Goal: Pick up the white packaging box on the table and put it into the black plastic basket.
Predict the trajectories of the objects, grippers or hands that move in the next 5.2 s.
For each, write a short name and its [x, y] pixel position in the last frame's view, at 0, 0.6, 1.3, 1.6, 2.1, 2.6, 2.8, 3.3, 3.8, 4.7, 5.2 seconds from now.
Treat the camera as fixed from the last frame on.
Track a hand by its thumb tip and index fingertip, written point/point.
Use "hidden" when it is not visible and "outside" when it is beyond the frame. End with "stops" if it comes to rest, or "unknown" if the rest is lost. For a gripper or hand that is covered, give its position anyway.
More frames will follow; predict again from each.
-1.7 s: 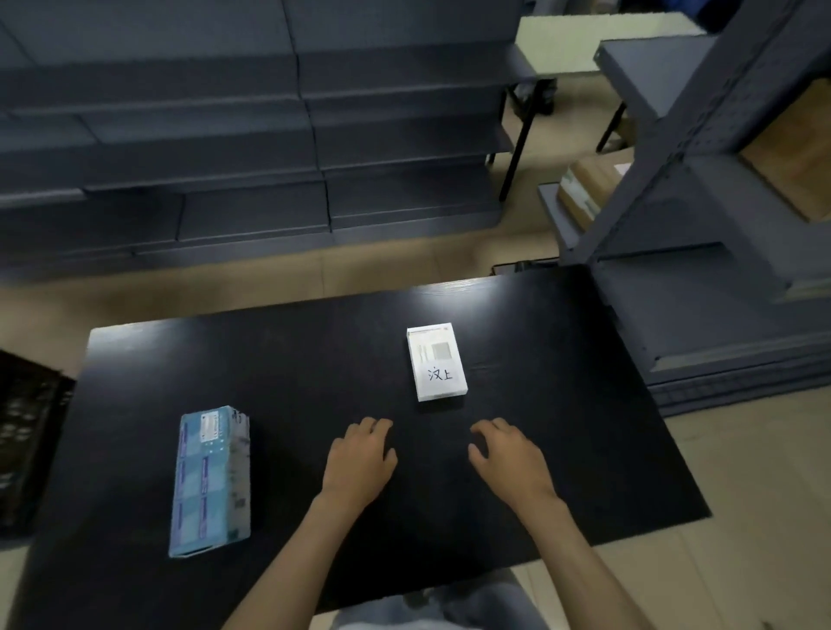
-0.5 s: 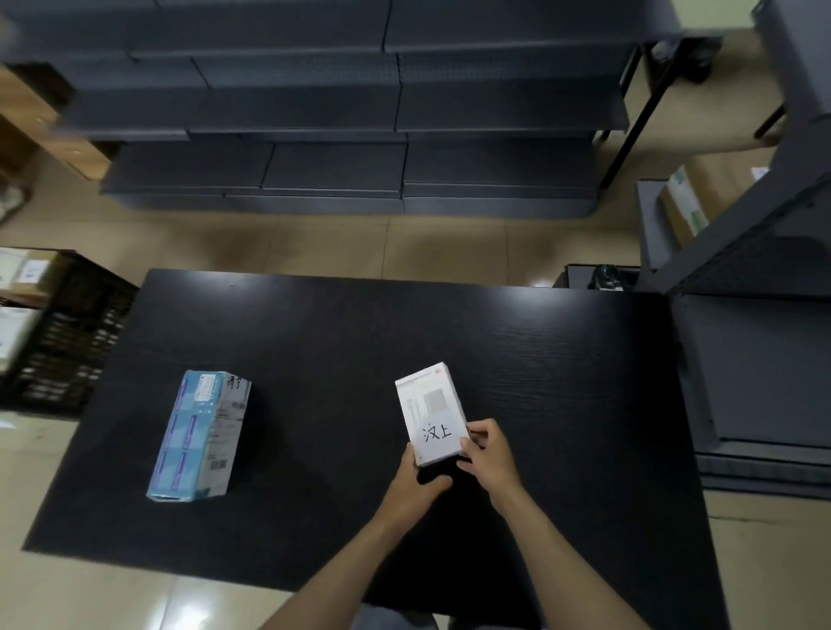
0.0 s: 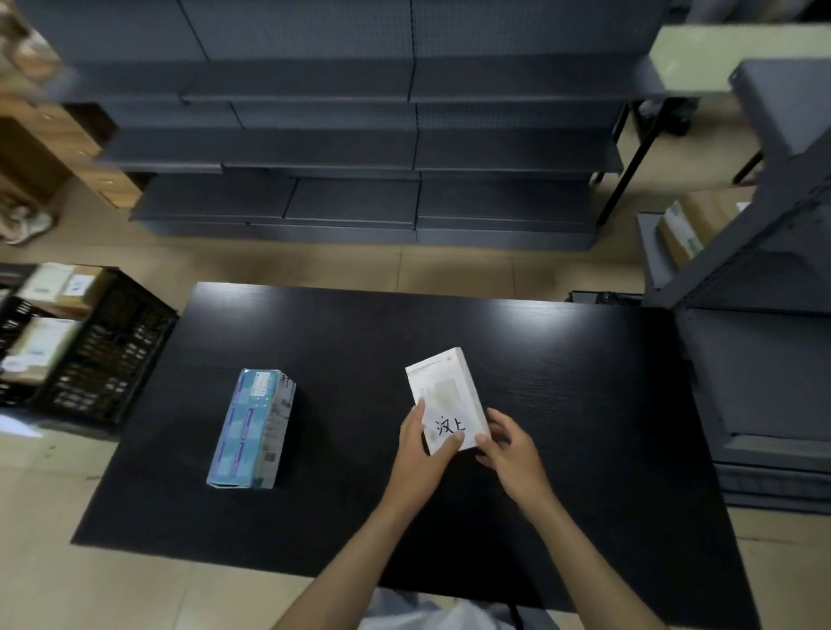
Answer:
small white packaging box: [447, 400] [374, 426] [371, 433] [385, 424] [392, 420] [383, 428] [379, 431] [354, 446] [84, 559] outside outside
left hand: [463, 433]/[431, 392] [374, 430]/[354, 404] [340, 440]/[345, 412] [352, 433]/[357, 404] [359, 419]/[365, 402] [349, 419]/[355, 406] [343, 421]/[349, 408] [326, 484]/[317, 435] [76, 616]/[55, 589] outside outside
right hand: [477, 436]/[487, 409] [387, 492]/[389, 460] [409, 450]/[418, 403] [424, 443]/[431, 394] [429, 436]/[438, 396] [419, 436]/[426, 403] [415, 440]/[421, 406] [393, 455]/[396, 420] [197, 485]/[200, 457] outside outside

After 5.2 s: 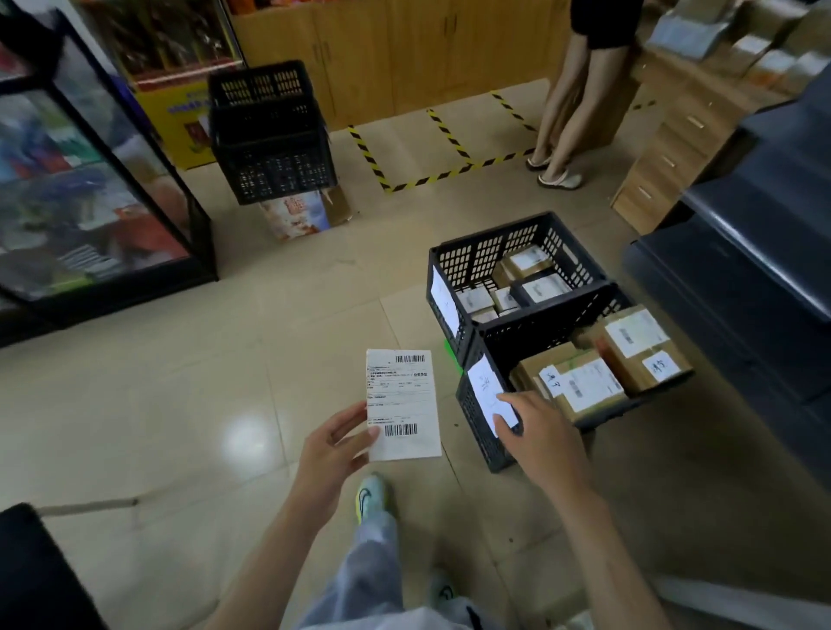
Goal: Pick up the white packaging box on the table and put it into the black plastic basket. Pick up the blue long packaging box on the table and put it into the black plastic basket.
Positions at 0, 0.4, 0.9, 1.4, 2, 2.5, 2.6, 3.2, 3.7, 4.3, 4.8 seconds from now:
small white packaging box: [403, 404] [419, 273] [478, 231] [502, 263] [509, 314] [507, 310] [507, 310] [507, 310] [507, 310] [507, 310] hidden
left hand: [377, 434]/[373, 408] [396, 292]/[396, 276] [457, 238]/[462, 229] [483, 265]/[492, 257] [493, 311]/[500, 307] [492, 308]/[507, 302] [492, 296]/[510, 291] [480, 241]/[496, 239] [484, 320]/[501, 318] [530, 572]/[551, 582] outside
right hand: [496, 416]/[499, 398] [486, 310]/[493, 304] [521, 267]/[526, 268] [517, 271]/[522, 275] [510, 305]/[516, 304] [510, 301]/[515, 300] [512, 298]/[518, 297] [507, 288]/[515, 286] [477, 399]/[493, 402] outside outside

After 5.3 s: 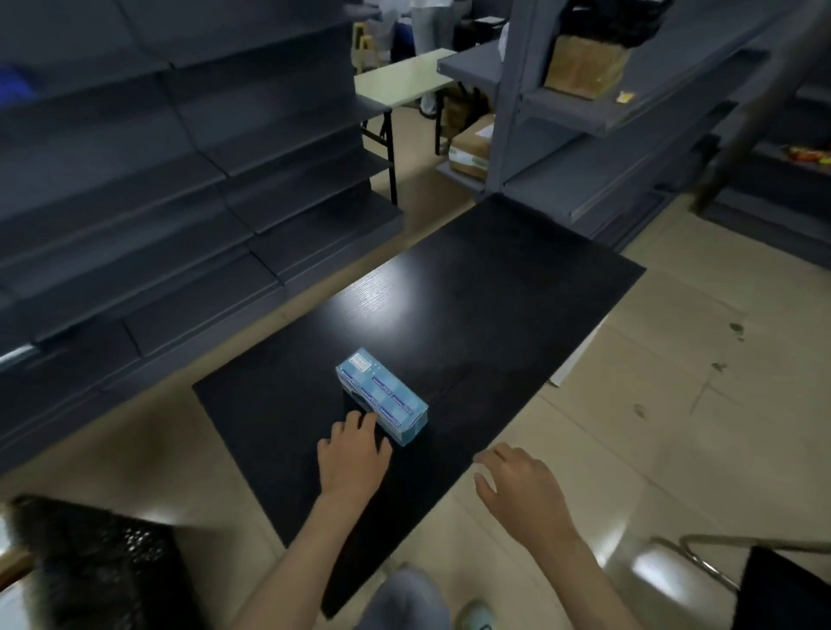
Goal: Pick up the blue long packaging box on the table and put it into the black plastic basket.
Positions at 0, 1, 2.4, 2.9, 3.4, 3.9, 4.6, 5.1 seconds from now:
long blue packaging box: [382, 396] [378, 387] [399, 320] [399, 322] [397, 325] [398, 333] [398, 352] [337, 452]
left hand: [386, 438]/[374, 413] [407, 377]/[364, 367] [390, 333]/[373, 321] [389, 326]/[371, 313] [387, 329]/[368, 317] [385, 331]/[367, 320] [398, 369]/[377, 360] [353, 469]/[325, 476]
right hand: [482, 482]/[480, 468] [442, 350]/[434, 346] [426, 313]/[406, 288] [420, 310]/[405, 292] [415, 309]/[402, 298] [416, 317]/[404, 311] [420, 340]/[407, 329] [379, 381]/[356, 367]

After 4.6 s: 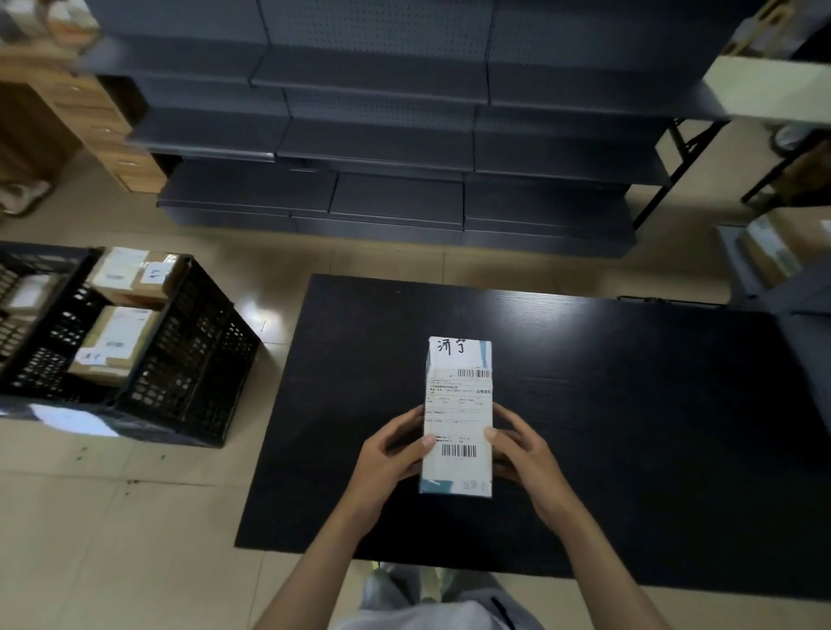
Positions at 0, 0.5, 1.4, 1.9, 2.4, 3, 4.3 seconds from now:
long blue packaging box: [458, 416] [323, 457] outside outside outside [40, 318] [61, 330]
left hand: [432, 443]/[427, 410] [305, 497]/[287, 473] outside outside outside [20, 325]/[29, 319] [73, 352]/[40, 324]
right hand: [484, 433]/[485, 405] [408, 433]/[405, 396] [83, 453]/[98, 433] [39, 350]/[53, 344] [28, 333]/[47, 337] [47, 341]/[48, 337] [62, 345]/[64, 344]

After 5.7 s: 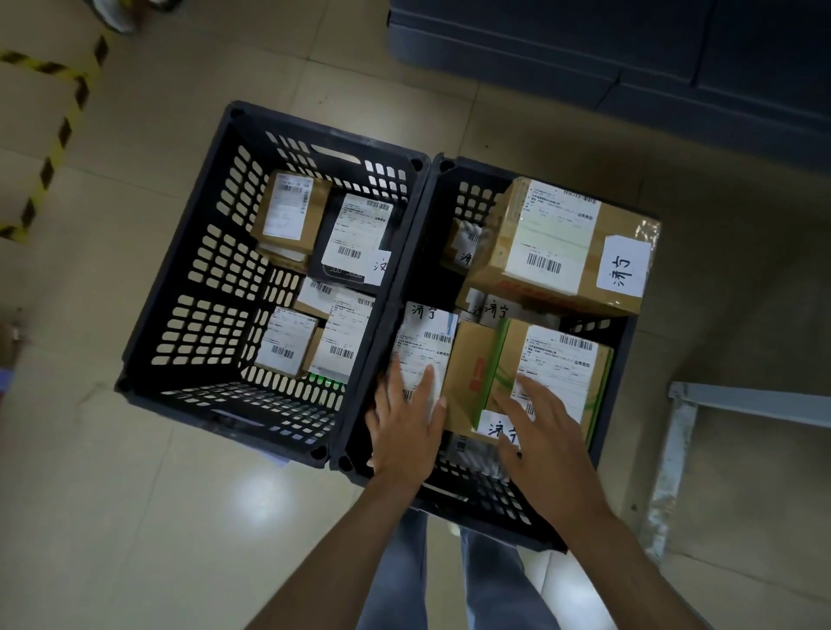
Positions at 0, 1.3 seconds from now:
left hand: [441, 398]/[428, 365] [416, 448]/[416, 404]
right hand: [505, 445]/[500, 397] [437, 419]/[425, 374]

